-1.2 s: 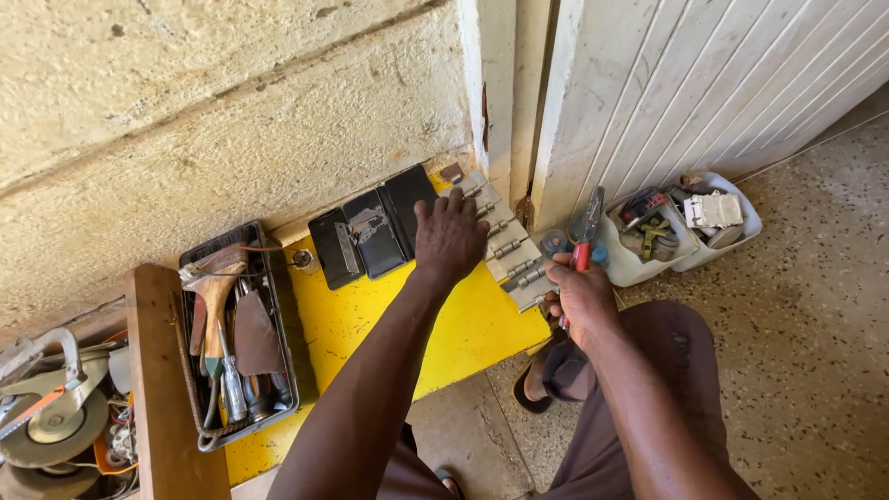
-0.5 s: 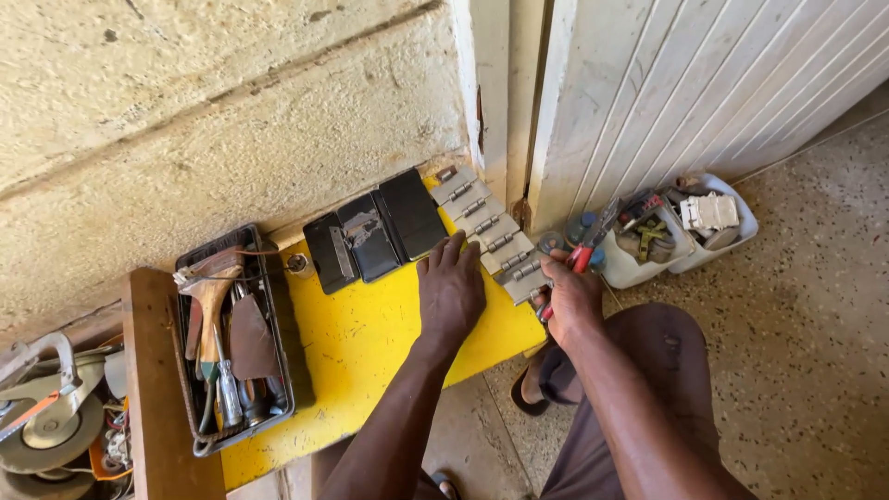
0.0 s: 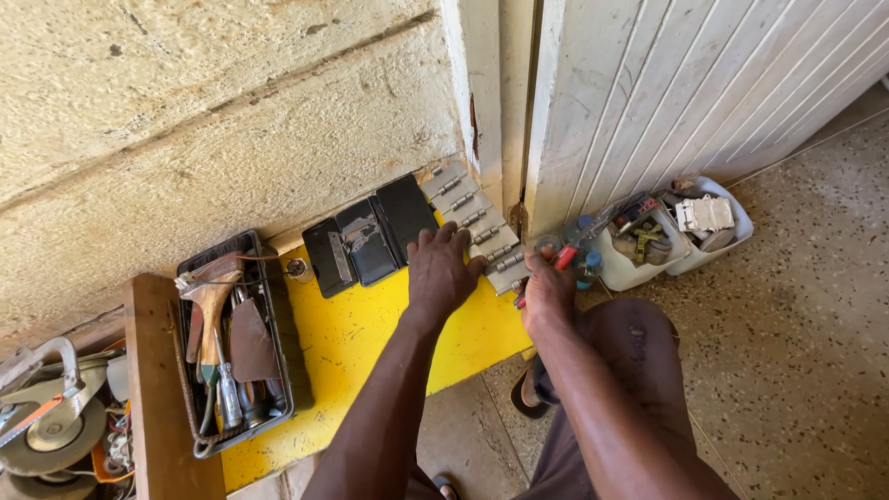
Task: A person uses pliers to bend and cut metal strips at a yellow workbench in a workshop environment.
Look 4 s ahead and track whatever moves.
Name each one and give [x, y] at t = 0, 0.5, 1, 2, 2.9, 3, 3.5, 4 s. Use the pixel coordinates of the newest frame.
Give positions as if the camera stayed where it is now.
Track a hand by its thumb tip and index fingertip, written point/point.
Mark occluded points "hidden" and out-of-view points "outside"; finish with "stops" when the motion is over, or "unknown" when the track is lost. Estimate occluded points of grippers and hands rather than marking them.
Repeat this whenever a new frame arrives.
red-handled pliers: [568, 253] [553, 252] [562, 275] [502, 342] [551, 305] [552, 308] [566, 300] [582, 298]
hinged metal strip: [479, 226] [478, 224] [477, 231] [469, 229] [476, 219] [478, 222] [483, 219] [525, 271]
left hand: [482, 258]/[469, 238] [483, 255]/[476, 242] [499, 297]/[483, 275] [475, 302]/[481, 294] [512, 288]/[499, 288] [502, 285]/[497, 284] [495, 278]/[499, 273] [526, 253]/[510, 257]
right hand: [526, 256]/[541, 254] [519, 275]/[529, 265] [553, 307]/[555, 294] [482, 362]/[493, 380] [547, 339]/[556, 347] [551, 341]/[557, 347] [578, 326]/[580, 326] [578, 321]/[583, 333]

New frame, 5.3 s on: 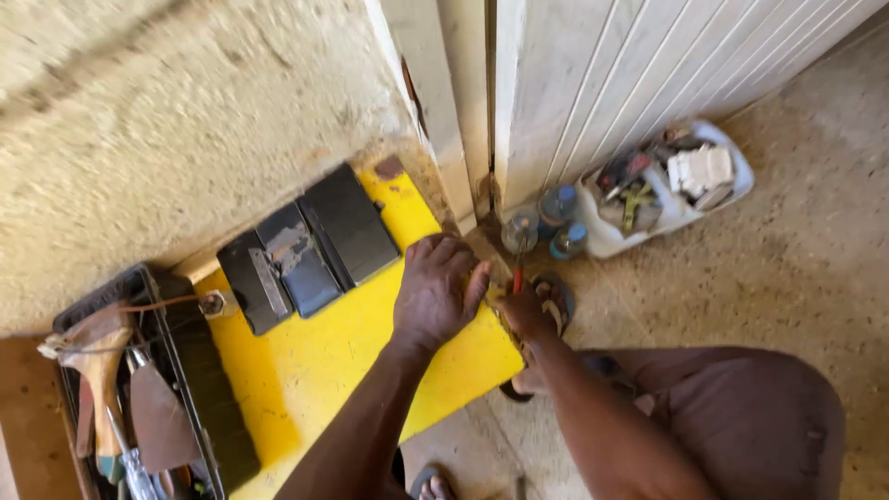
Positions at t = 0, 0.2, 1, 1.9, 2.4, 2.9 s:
red-handled pliers: [518, 275] [529, 300] [544, 313] [501, 388] [481, 379] [482, 387]
hinged metal strip: [488, 264] [501, 288] [479, 305] [360, 403] [372, 392] [387, 406]
left hand: [493, 270]/[474, 279] [494, 267]/[474, 278] [432, 296]/[474, 298] [315, 418]/[318, 385] [407, 422]/[341, 379] [401, 451]/[358, 377]
right hand: [488, 311]/[502, 296] [511, 316]/[521, 304] [503, 331]/[512, 310] [478, 427]/[480, 407] [470, 432]/[481, 392] [482, 446]/[482, 410]

